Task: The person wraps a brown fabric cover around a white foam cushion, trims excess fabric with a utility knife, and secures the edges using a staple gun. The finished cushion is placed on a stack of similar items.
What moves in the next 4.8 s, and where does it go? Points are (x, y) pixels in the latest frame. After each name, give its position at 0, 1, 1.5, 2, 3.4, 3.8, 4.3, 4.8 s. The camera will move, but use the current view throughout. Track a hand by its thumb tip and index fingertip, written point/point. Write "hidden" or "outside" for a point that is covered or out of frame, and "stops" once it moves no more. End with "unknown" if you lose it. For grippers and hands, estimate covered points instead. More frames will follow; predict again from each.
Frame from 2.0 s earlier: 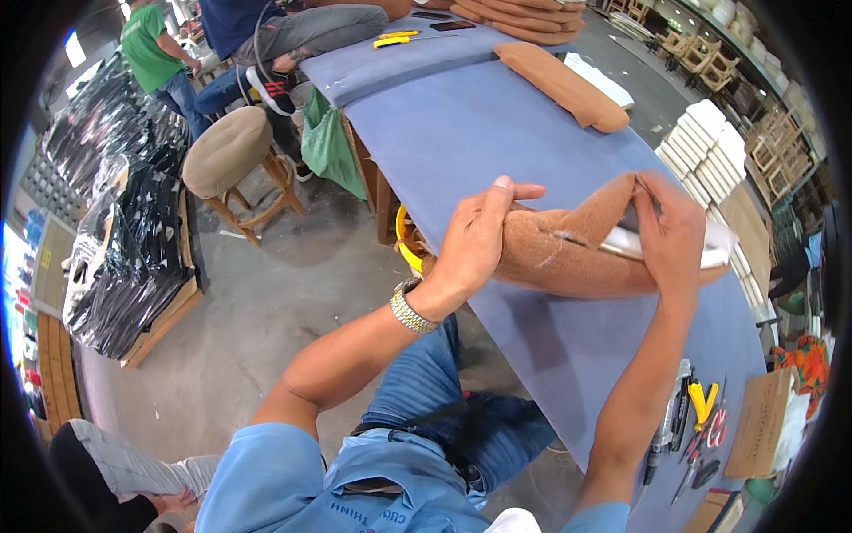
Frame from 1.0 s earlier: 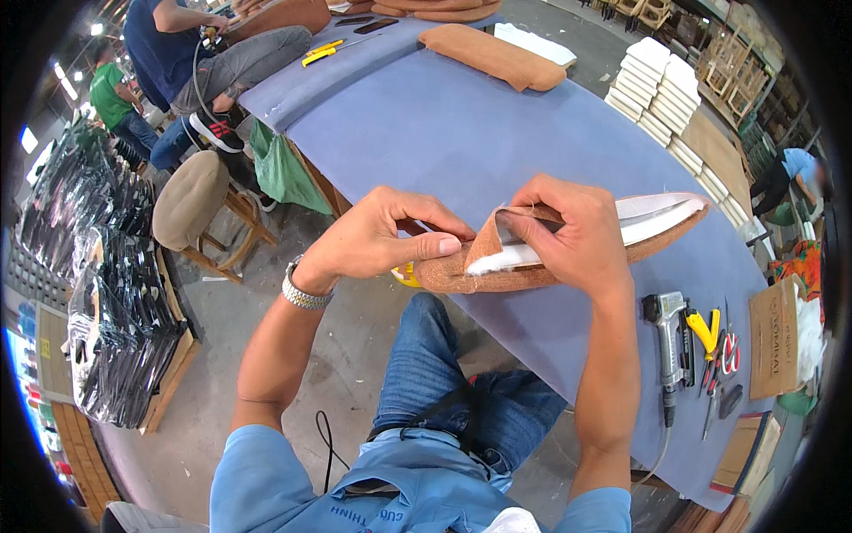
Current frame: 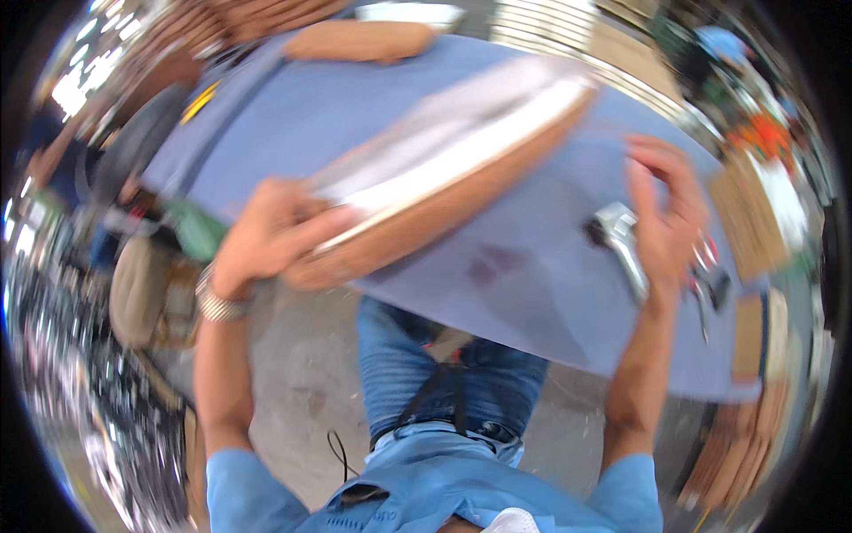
brown fabric-covered foam cushion: (446, 180) (429, 229) (459, 180) (448, 166) (473, 198) (466, 189) (461, 191) (459, 192)
yellow utility knife: (651, 236) (651, 236) (651, 236) (644, 223) (425, 286) (409, 273) (407, 277) (412, 269)
left hand: (354, 215)/(305, 242) (294, 238)/(317, 205) (304, 236)/(294, 207) (304, 230)/(273, 195) (382, 296)/(352, 241) (382, 288)/(345, 234) (379, 295)/(344, 238) (377, 293)/(345, 239)
right hand: (625, 166)/(631, 148) (321, 230)/(327, 213) (313, 212)/(320, 192) (659, 220)/(660, 218) (479, 295)/(420, 274) (461, 285)/(402, 266) (461, 286)/(403, 270) (465, 280)/(411, 258)

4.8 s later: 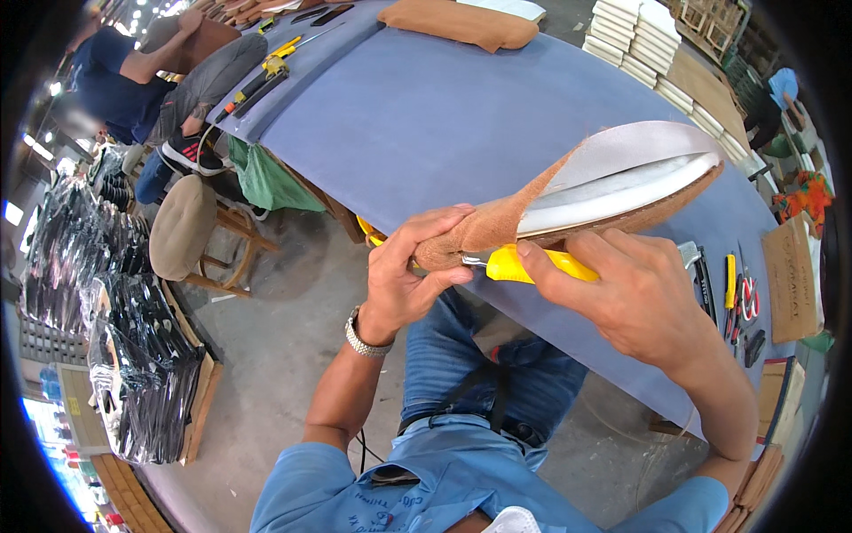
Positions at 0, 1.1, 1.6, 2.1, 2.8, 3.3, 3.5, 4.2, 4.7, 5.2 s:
brown fabric-covered foam cushion: (579, 200) (588, 200) (538, 236) (544, 260) (554, 273) (540, 253) (547, 255) (572, 279) (586, 274) (577, 274)
yellow utility knife: (532, 265) (726, 348) stops
left hand: (477, 279)/(457, 217) (440, 202)/(440, 145) (426, 267)/(428, 206) (422, 250)/(433, 215) (430, 248)/(429, 225) (439, 245)/(432, 219) (434, 239)/(427, 212) (418, 224)/(411, 216) (416, 219)/(413, 211) (421, 216)/(411, 212)
right hand: (573, 286)/(531, 253) (677, 296)/(688, 271) (732, 291)/(737, 274) (457, 313)/(437, 260) (454, 218)/(461, 206) (444, 240)/(429, 222) (441, 241)/(429, 226) (427, 232)/(428, 221) (434, 222)/(430, 208) (429, 223)/(430, 211)

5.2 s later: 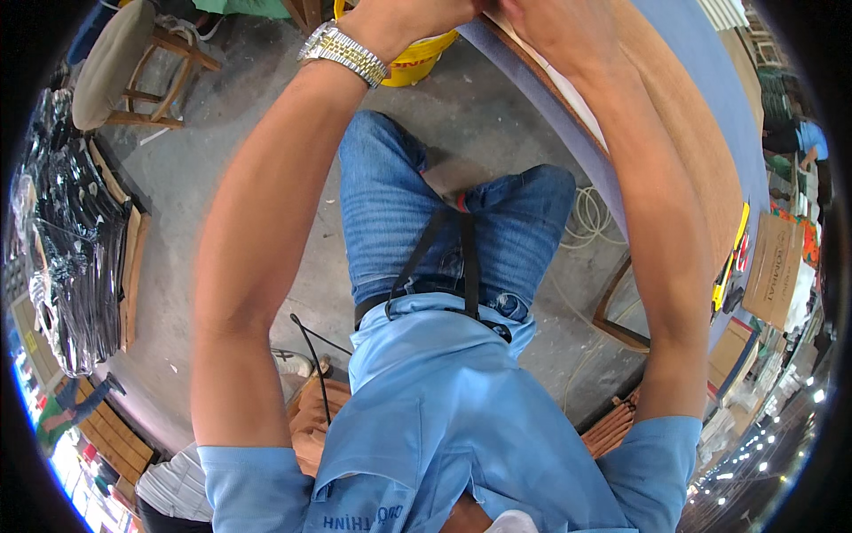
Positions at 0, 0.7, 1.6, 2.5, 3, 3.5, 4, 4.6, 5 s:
brown fabric-covered foam cushion: (672, 127) (662, 132) (657, 113) (638, 81) (637, 79) (614, 106) (597, 94) (750, 57) (729, 56)
left hand: outside outside outside (464, 2)/outside (459, 6)/outside (422, 18)/outside outside unknown
right hand: outside outside outside outside outside (454, 99)/(453, 78) (697, 213)/(703, 203) (751, 279)/(756, 282) (731, 95)/(738, 95)

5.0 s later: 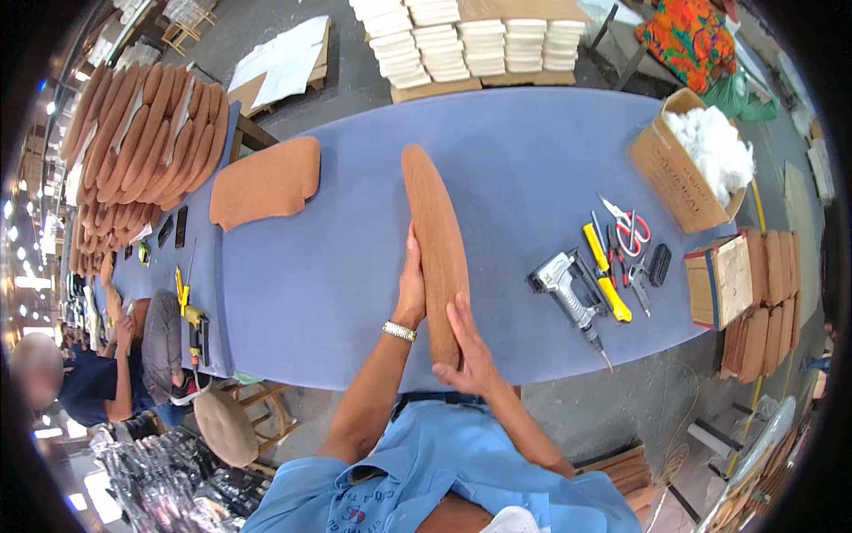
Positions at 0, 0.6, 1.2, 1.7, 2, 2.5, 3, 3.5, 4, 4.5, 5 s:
brown fabric-covered foam cushion: (437, 253) (430, 276) (444, 286) (484, 341) (418, 305) (389, 240) (467, 263) (573, 306) (476, 286) (542, 123) (550, 145)
left hand: (410, 237)/(422, 223) (420, 219)/(408, 200) (464, 318)/(460, 265) (405, 359)/(422, 323) (366, 330)/(407, 322) (388, 306)/(432, 305) (506, 319)/(539, 311) (536, 341)/(526, 346) (442, 315)/(448, 317) (488, 194)/(476, 184) (327, 221)/(306, 203)
right hand: (430, 368)/(453, 304) (418, 191)/(426, 171) (468, 270)/(466, 250) (459, 357)/(453, 319) (442, 408)/(431, 366) outside unknown

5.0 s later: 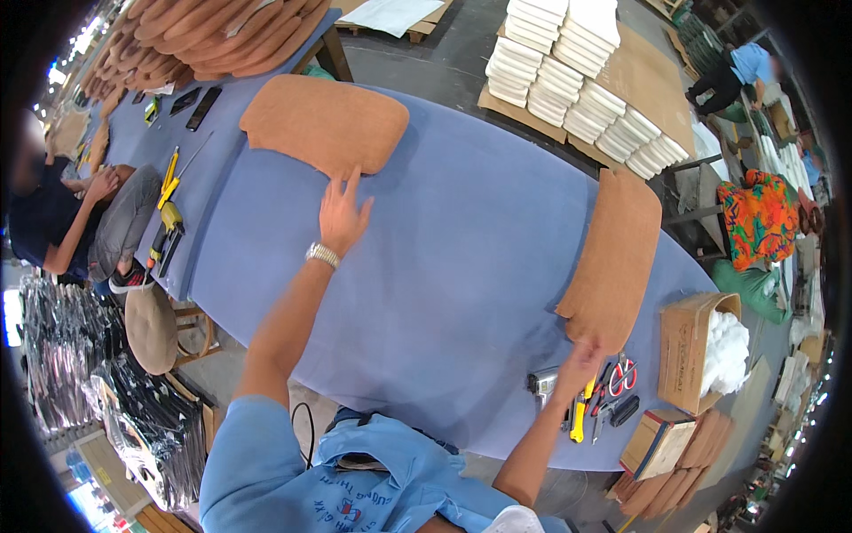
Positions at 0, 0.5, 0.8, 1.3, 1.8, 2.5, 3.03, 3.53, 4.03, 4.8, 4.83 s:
brown fabric-covered foam cushion: (325, 124) (317, 122) (289, 98) (382, 360) (401, 377) (420, 400) (424, 399) (415, 403) (383, 383) (361, 370) (362, 370)
left hand: (369, 203)/(358, 170) (379, 170)/(381, 130) (310, 109)/(296, 72) (352, 247)/(339, 192) (436, 361)/(431, 314) (471, 318)/(463, 317) (463, 330)/(461, 324) (450, 328)/(449, 324) (335, 351)/(348, 357) (237, 375)/(300, 369) (236, 375)/(300, 368)
right hand: (579, 340)/(595, 333) (481, 332)/(503, 319) (482, 326)/(504, 312) (477, 330)/(473, 301) (438, 364)/(432, 348) (459, 360)/(499, 334) (458, 357)/(500, 330) (462, 361)/(499, 334) (463, 304)/(482, 279) (514, 256)/(507, 252) (516, 256)/(509, 251)

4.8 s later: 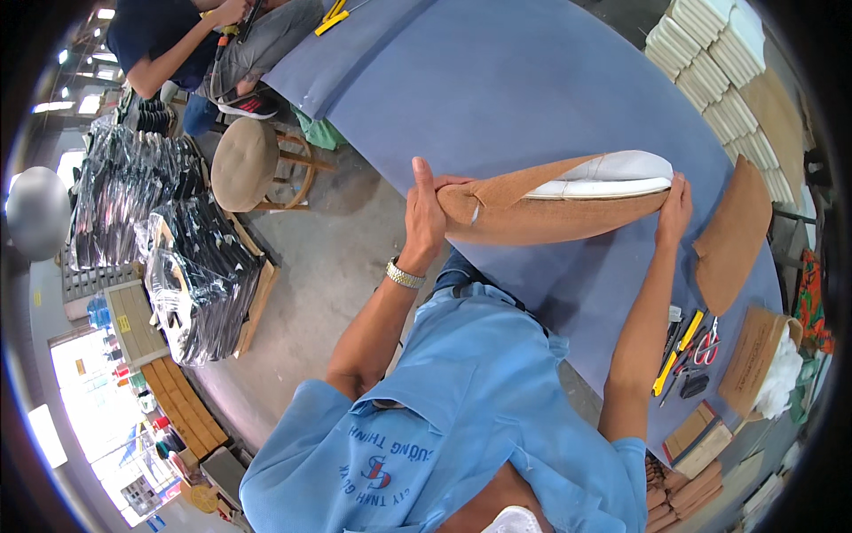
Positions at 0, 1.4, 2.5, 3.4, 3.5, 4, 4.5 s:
brown fabric-covered foam cushion: (556, 200) (593, 213) (587, 185) (583, 161) (581, 189) (544, 276) (555, 295)
left hand: (414, 157)/(474, 186) (466, 119)/(516, 164) (446, 105)/(493, 148) (602, 133)/(584, 99) (606, 176)/(600, 140) (549, 305)/(560, 273) (576, 309)/(622, 288)
right hand: (679, 176)/(669, 174) (555, 177)/(562, 168) (565, 135)/(575, 133) (610, 165)/(583, 182) (597, 201)/(562, 205) (582, 320)/(559, 329) (590, 322)/(587, 324)

